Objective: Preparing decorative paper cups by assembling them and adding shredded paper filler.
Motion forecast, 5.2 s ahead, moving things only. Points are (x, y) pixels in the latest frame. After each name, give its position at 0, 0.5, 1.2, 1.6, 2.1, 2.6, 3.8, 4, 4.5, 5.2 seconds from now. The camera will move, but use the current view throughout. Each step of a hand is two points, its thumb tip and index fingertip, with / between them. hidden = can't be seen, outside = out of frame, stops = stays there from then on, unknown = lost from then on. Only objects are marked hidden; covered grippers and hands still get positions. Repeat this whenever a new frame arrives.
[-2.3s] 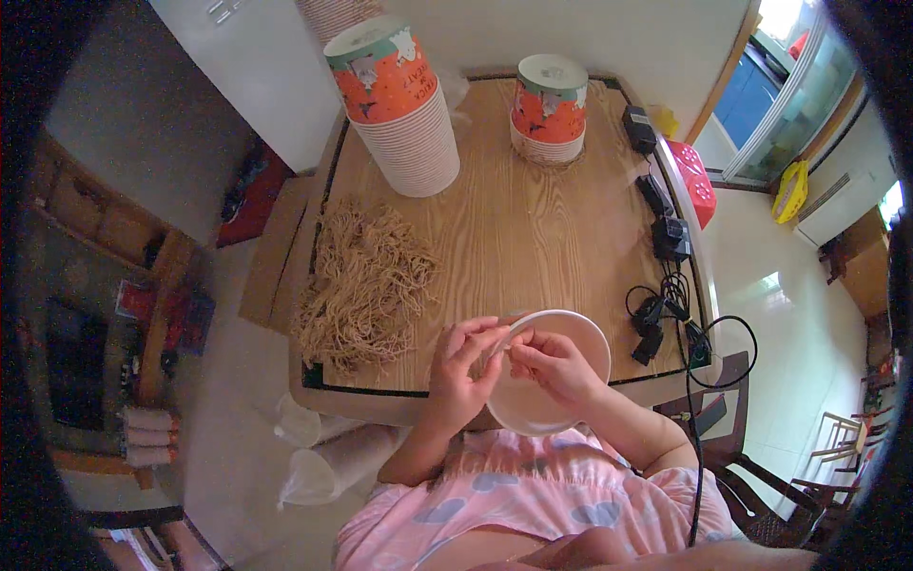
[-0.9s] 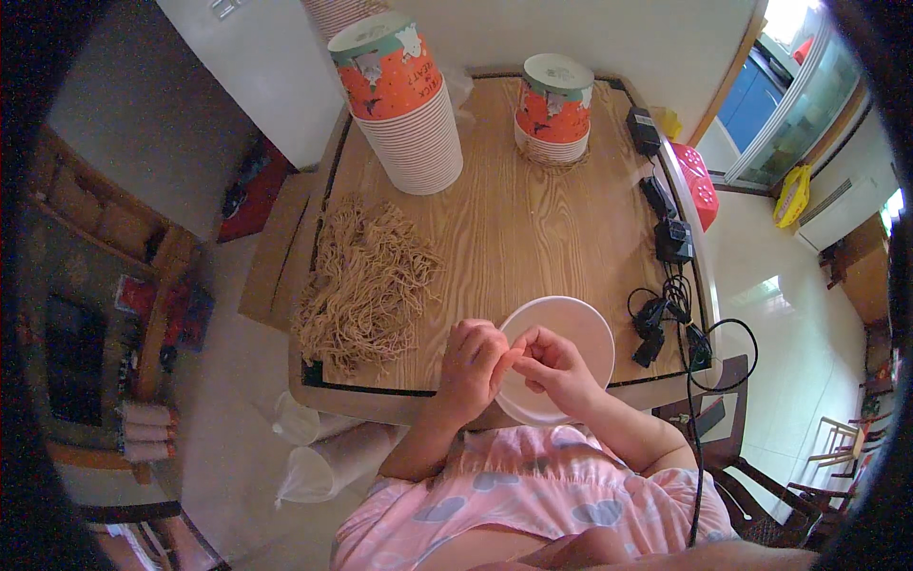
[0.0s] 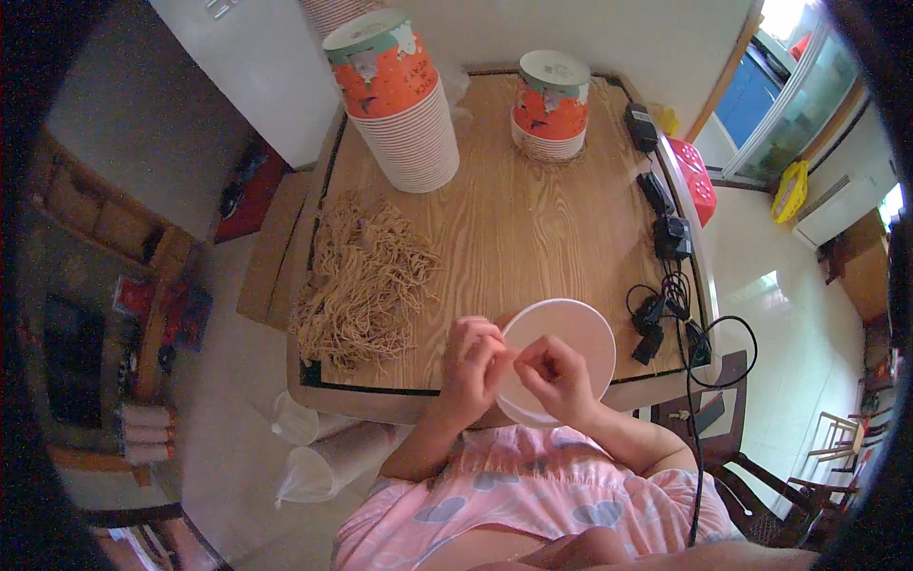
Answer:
short piece of brown twine: (509, 357) (499, 370) (489, 355) stops
left hand: (518, 353)/(501, 352) (512, 363)/(514, 346) (503, 343)/(501, 335) stops
right hand: (519, 370)/(524, 366) (540, 350)/(531, 338) (526, 334)/(517, 329) stops

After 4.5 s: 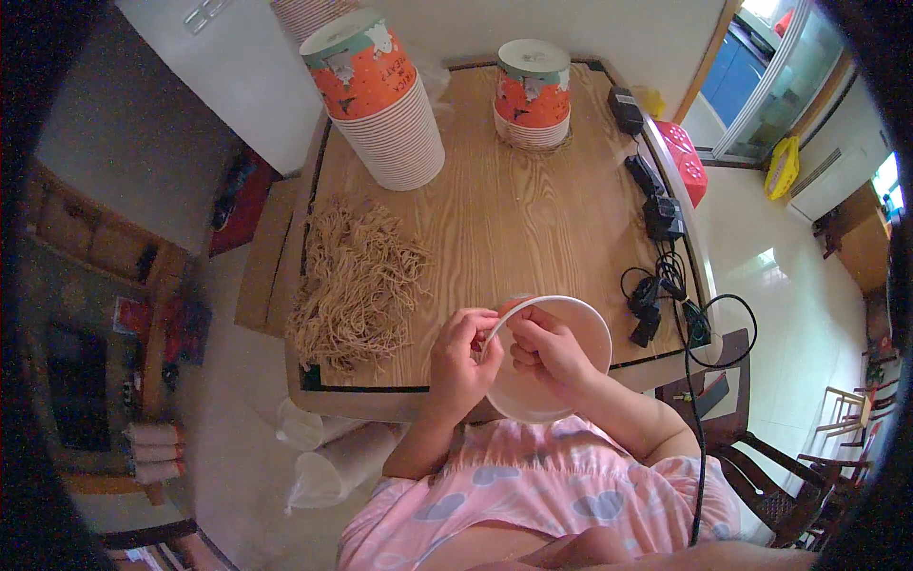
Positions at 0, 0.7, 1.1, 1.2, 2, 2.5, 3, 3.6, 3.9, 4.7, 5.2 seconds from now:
short piece of brown twine: (481, 347) (481, 349) (480, 350) (480, 351) (507, 331) (505, 331) (508, 335) (493, 337) stops
left hand: (495, 336)/(494, 324) (495, 340)/(494, 328) (497, 339)/(496, 327) (498, 338)/(497, 326) (504, 336)/(504, 326) (500, 328)/(494, 328) (500, 327)/(497, 330) (501, 333)/(504, 308) stops
right hand: (517, 320)/(511, 322) (518, 323)/(511, 322) (519, 322)/(509, 318) (519, 322)/(509, 320) (516, 331)/(507, 334) (509, 334)/(513, 331) (510, 339)/(515, 336) (527, 316)/(517, 315) stops

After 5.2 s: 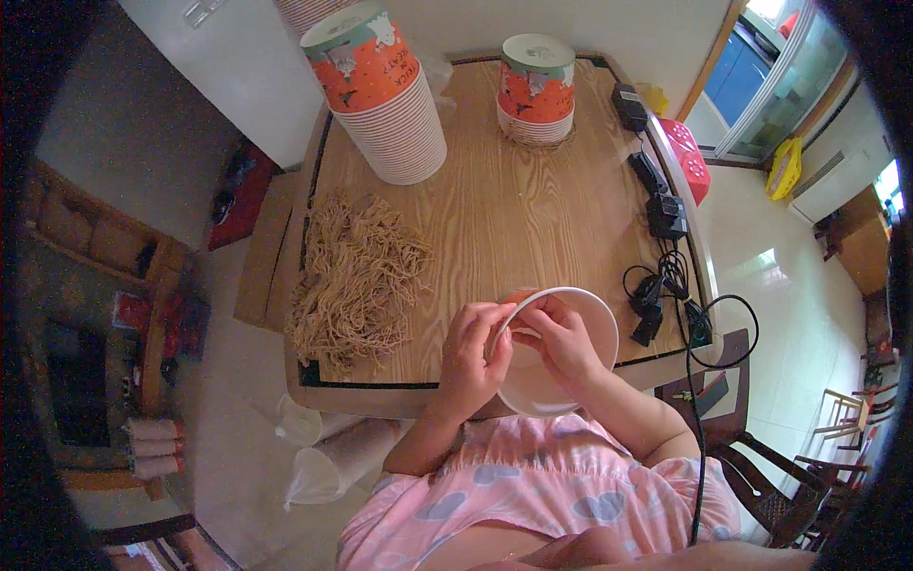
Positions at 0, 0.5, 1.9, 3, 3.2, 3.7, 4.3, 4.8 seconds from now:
orange paper cup with white interior: (555, 351) (554, 350) (554, 352) (529, 321) (529, 322) (529, 323) (530, 322) (555, 350)
short piece of brown twine: (494, 338) (493, 339) (492, 341) (512, 318) (507, 321) (509, 322) (522, 316) (496, 335)
left hand: (505, 335)/(509, 308) (505, 333)/(508, 308) (504, 335)/(507, 309) (503, 322)/(497, 318) (497, 320)/(491, 324) (495, 320)/(492, 325) (484, 300)/(481, 286) (502, 327)/(509, 303)
right hand: (527, 309)/(516, 302) (528, 309)/(518, 304) (526, 309)/(518, 309) (513, 321)/(514, 318) (509, 330)/(511, 322) (510, 328)/(510, 323) (515, 316)/(523, 316) (533, 319)/(529, 320)

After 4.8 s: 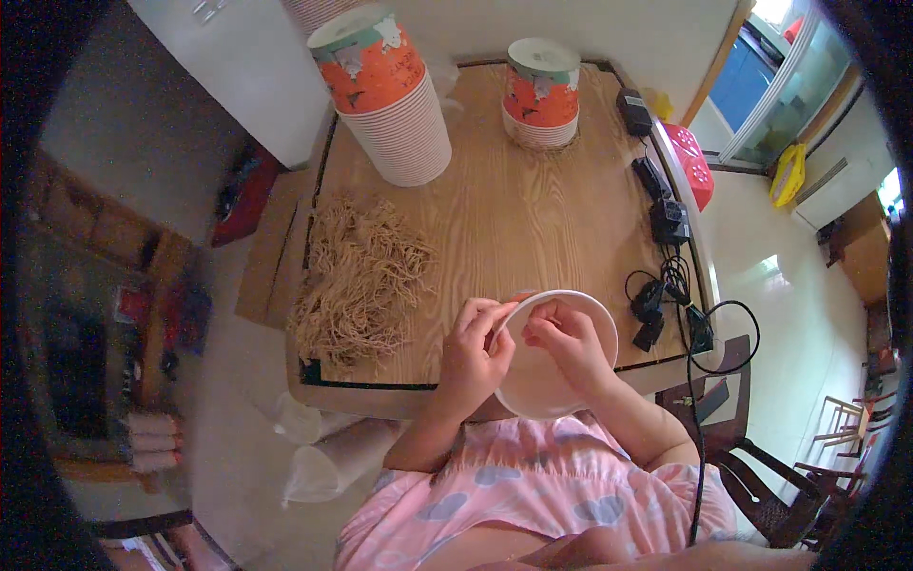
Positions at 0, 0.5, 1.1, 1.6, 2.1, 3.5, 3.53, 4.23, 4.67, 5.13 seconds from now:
orange paper cup with white interior: (555, 354) (554, 354) (554, 353) (556, 351) (558, 347) (571, 322) (566, 319) (549, 372) (542, 374) (553, 373)
short piece of brown twine: (496, 338) (491, 339) (509, 326) (512, 330) (509, 325) hidden hidden (521, 305) (528, 291) (530, 299)
left hand: (503, 330)/(510, 306) (503, 329)/(503, 317) (499, 318)/(504, 300) (505, 322)/(519, 299) (503, 312)/(507, 302) (503, 283)/(506, 282) (500, 283)/(504, 282) (516, 289)/(515, 287) (526, 301)/(531, 303) (527, 305)/(529, 308)
right hand: (534, 323)/(530, 323) (528, 317)/(523, 319) (523, 317)/(517, 314) (520, 318)/(516, 315) (523, 308)/(517, 309) (465, 388)/(446, 372) (468, 380)/(451, 363) (523, 300)/(528, 302) (531, 274)/(534, 281) (521, 283)/(535, 296)

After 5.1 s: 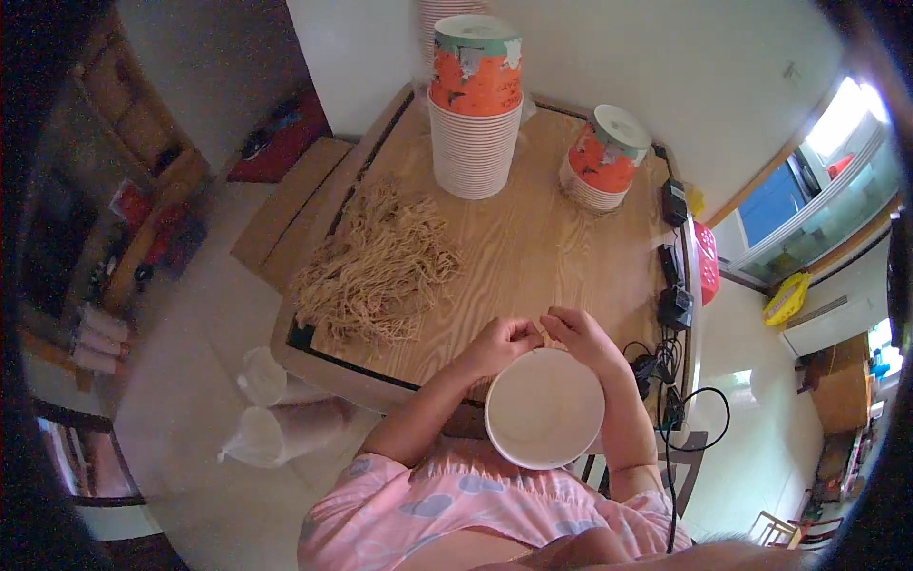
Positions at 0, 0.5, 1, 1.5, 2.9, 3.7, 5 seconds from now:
right hand: (544, 319)/(551, 334) (549, 327)/(557, 334) (551, 323)/(556, 338) (548, 330)/(550, 332) (542, 325)/(539, 321) (547, 336)/(547, 331) (538, 338)/(545, 335)

